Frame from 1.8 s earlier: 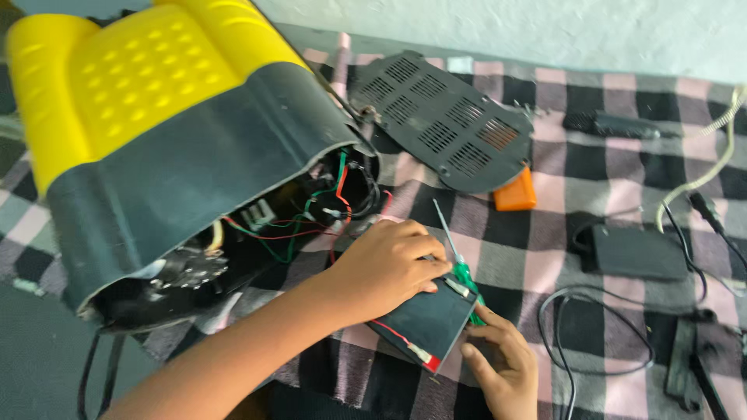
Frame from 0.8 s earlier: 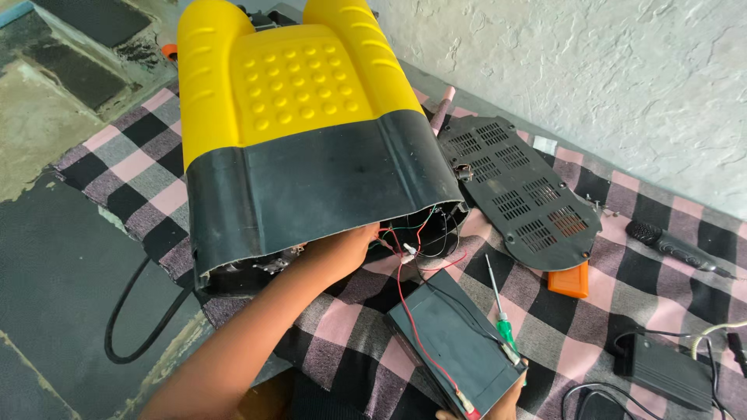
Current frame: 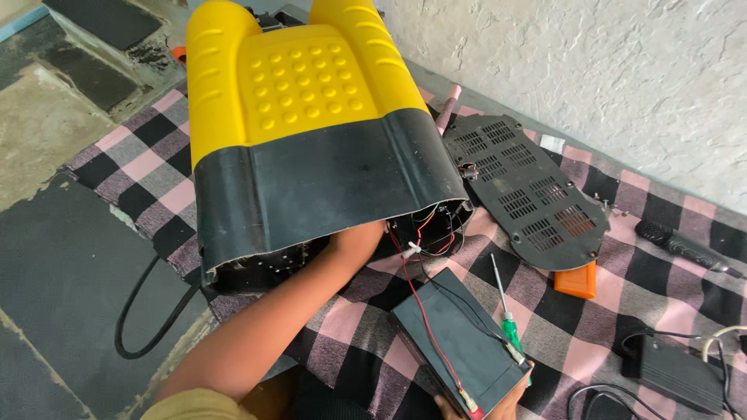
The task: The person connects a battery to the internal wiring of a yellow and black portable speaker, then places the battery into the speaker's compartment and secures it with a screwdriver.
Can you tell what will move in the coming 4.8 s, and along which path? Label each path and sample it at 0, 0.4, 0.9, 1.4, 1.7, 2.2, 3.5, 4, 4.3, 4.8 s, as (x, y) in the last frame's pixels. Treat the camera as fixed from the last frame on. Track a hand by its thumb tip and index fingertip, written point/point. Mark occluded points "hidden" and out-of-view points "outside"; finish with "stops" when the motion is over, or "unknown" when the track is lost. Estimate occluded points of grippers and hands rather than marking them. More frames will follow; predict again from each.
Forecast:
black rectangular battery: (460, 342) (455, 340) (444, 327) (423, 313) (403, 288) (374, 273) (374, 265) (386, 254) (390, 253) (381, 246)
left hand: (379, 208)/(380, 207) (368, 215)/(372, 201) (355, 283)/(356, 281) (362, 284)/(354, 272) (341, 257)/(332, 229) (340, 312)/(315, 267) (361, 298)/(321, 257) (358, 281)/(325, 251) (357, 278)/(326, 249) (358, 285)/(321, 246)
right hand: (440, 390)/(512, 348) (442, 384)/(514, 345) (447, 370)/(528, 339) (403, 357)/(493, 318) (387, 336)/(475, 295) (354, 317)/(412, 275) (373, 311)/(424, 247) (391, 287)/(406, 263) (393, 284)/(408, 260) (386, 278)/(400, 258)

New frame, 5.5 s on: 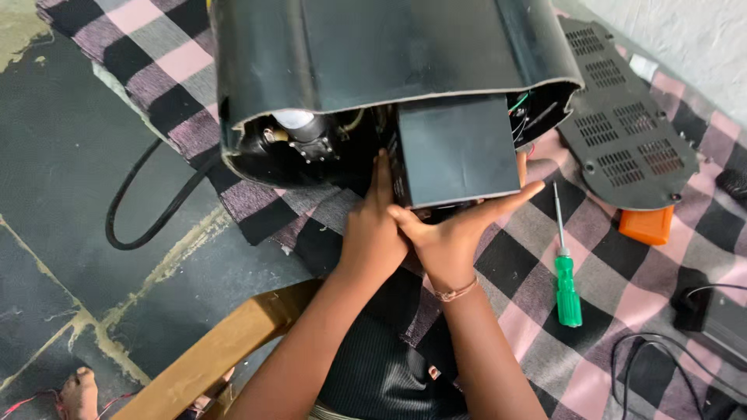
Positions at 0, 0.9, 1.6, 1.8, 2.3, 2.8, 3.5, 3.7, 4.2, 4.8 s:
black rectangular battery: (453, 152) (458, 131) (451, 128) (451, 121) (465, 124) (445, 123) (403, 137) (404, 138) (421, 128) (450, 118)
left hand: (412, 208)/(379, 153) (403, 189)/(376, 137) (399, 191)/(386, 157) (401, 194)/(376, 146) (411, 185)/(396, 137) (402, 184)/(393, 171) (396, 181)/(396, 166) (395, 178)/(389, 169) (422, 180)/(410, 175) (419, 164)/(383, 118)
right hand: (390, 218)/(539, 196) (386, 182)/(546, 161) (373, 178)/(531, 157) (378, 171)/(533, 149) (401, 160)/(556, 141) (398, 170)/(537, 124) (447, 195)/(490, 134) (455, 193)/(507, 135) (441, 178)/(481, 136) (455, 151)/(496, 116)

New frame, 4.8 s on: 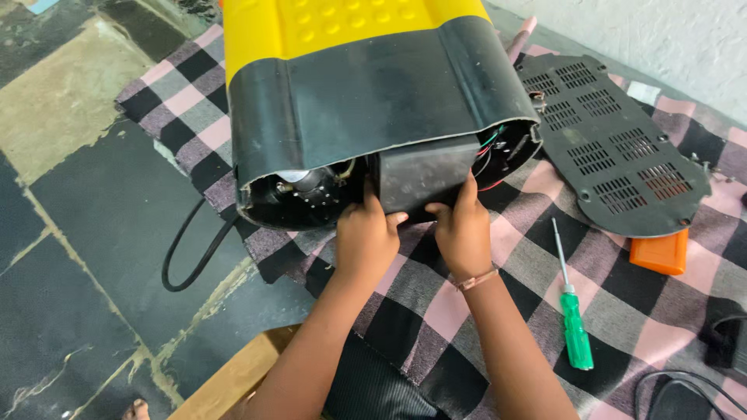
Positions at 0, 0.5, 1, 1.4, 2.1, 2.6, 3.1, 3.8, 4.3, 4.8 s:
black rectangular battery: (425, 173) (418, 173) (414, 174) (398, 168) (419, 171) (414, 159) (418, 155) (419, 157) (410, 143) (402, 154)
left hand: (401, 214)/(365, 176) (401, 224)/(369, 182) (378, 214)/(366, 185) (380, 203)/(364, 195) (395, 194)/(368, 185) (384, 193)/(363, 187) (381, 190)/(372, 185) (365, 203)/(311, 200) (391, 195)/(295, 177) (386, 192)/(316, 179)
right hand: (435, 201)/(466, 168) (437, 202)/(452, 185) (426, 199)/(445, 198) (415, 193)/(440, 196) (421, 191)/(450, 177) (415, 182)/(449, 166) (420, 177)/(456, 159) (418, 183)/(516, 138) (427, 186)/(536, 132) (432, 172)/(539, 129)

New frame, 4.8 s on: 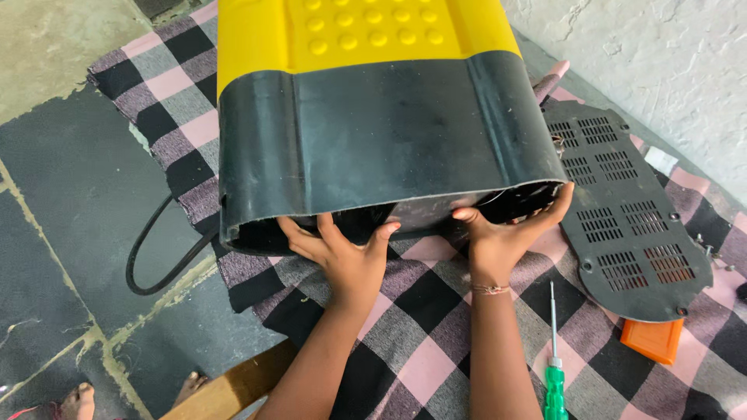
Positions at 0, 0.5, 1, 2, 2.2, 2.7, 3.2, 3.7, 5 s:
black rectangular battery: (430, 213) (437, 221) (415, 246) (415, 246) (415, 246) (417, 237) (424, 235) (427, 232) (432, 227)
yellow and black speaker housing: (379, 79) (379, 79) (379, 60) (375, 87) (375, 98) stops
left hand: (395, 227)/(321, 201) (393, 217)/(323, 189) (294, 239)/(211, 200) (230, 214)/(195, 176) (271, 279)/(268, 262) (376, 242)/(349, 230) (378, 239)/(352, 237) (380, 240)/(354, 239) (399, 271)/(443, 231)
right hand: (446, 210)/(570, 187) (441, 209)/(569, 184) (476, 206)/(572, 183) (503, 248)/(542, 233) (450, 268)/(482, 257) (439, 241)/(469, 236) (446, 286)/(456, 286) (415, 273)/(450, 233) (416, 294)/(434, 301)

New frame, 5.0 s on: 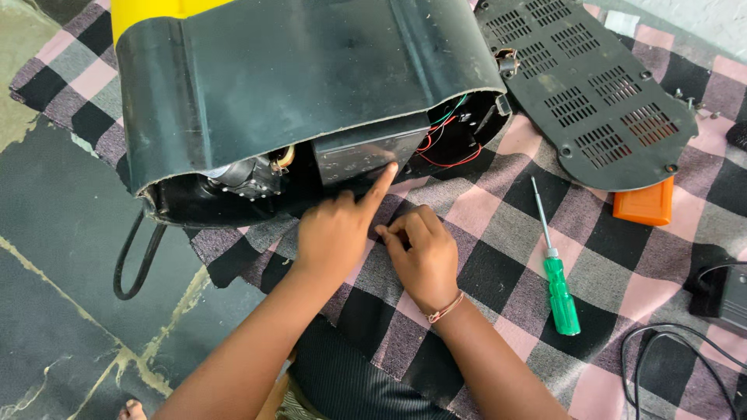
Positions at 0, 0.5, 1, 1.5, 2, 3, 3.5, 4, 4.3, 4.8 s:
left hand: (363, 216)/(389, 163) (376, 234)/(386, 209) (380, 235)/(383, 227) (385, 239)/(380, 229) (379, 236)/(366, 229) (381, 240)/(377, 228) (378, 242)/(371, 236) (373, 245)/(373, 237) (373, 238)/(372, 235) (350, 234)/(347, 181)
right hand: (381, 232)/(398, 233) (394, 225)/(400, 222) (386, 230)/(406, 223) (384, 234)/(401, 225) (384, 231)/(392, 210) (388, 207)/(393, 173) (392, 169)/(382, 200) (397, 166)/(395, 195) (394, 165)/(396, 197) (373, 211)/(388, 169)

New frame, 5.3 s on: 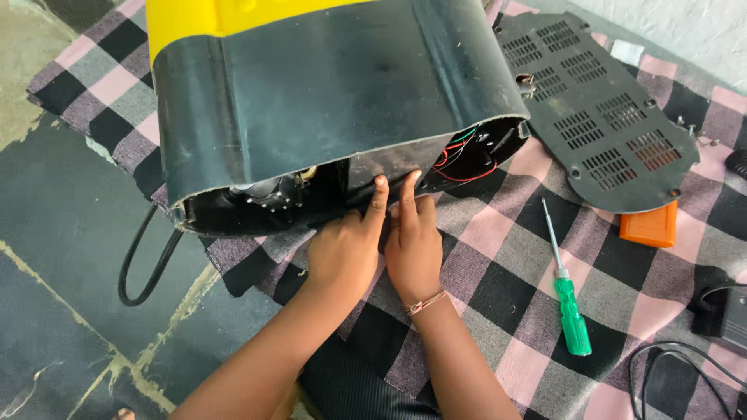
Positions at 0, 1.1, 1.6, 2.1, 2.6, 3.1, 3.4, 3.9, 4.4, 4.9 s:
black rectangular battery: (394, 166) (389, 171) (390, 171) (398, 165) (394, 165) (388, 177) (388, 170) (393, 172) (430, 158) (420, 170)
left hand: (368, 226)/(378, 177) (377, 241)/(350, 207) (387, 243)/(385, 222) (366, 163)/(368, 128) (365, 262)/(343, 218) (364, 257)/(338, 207) (357, 249)/(332, 203) (357, 254)/(335, 210) (398, 226)/(388, 184) (397, 142)/(386, 91)
right hand: (395, 212)/(414, 169) (394, 212)/(409, 166) (390, 214)/(410, 166) (393, 213)/(409, 167) (394, 216)/(412, 168) (387, 233)/(398, 202) (368, 238)/(401, 197) (354, 237)/(383, 187) (359, 245)/(367, 217) (358, 239)/(375, 191)

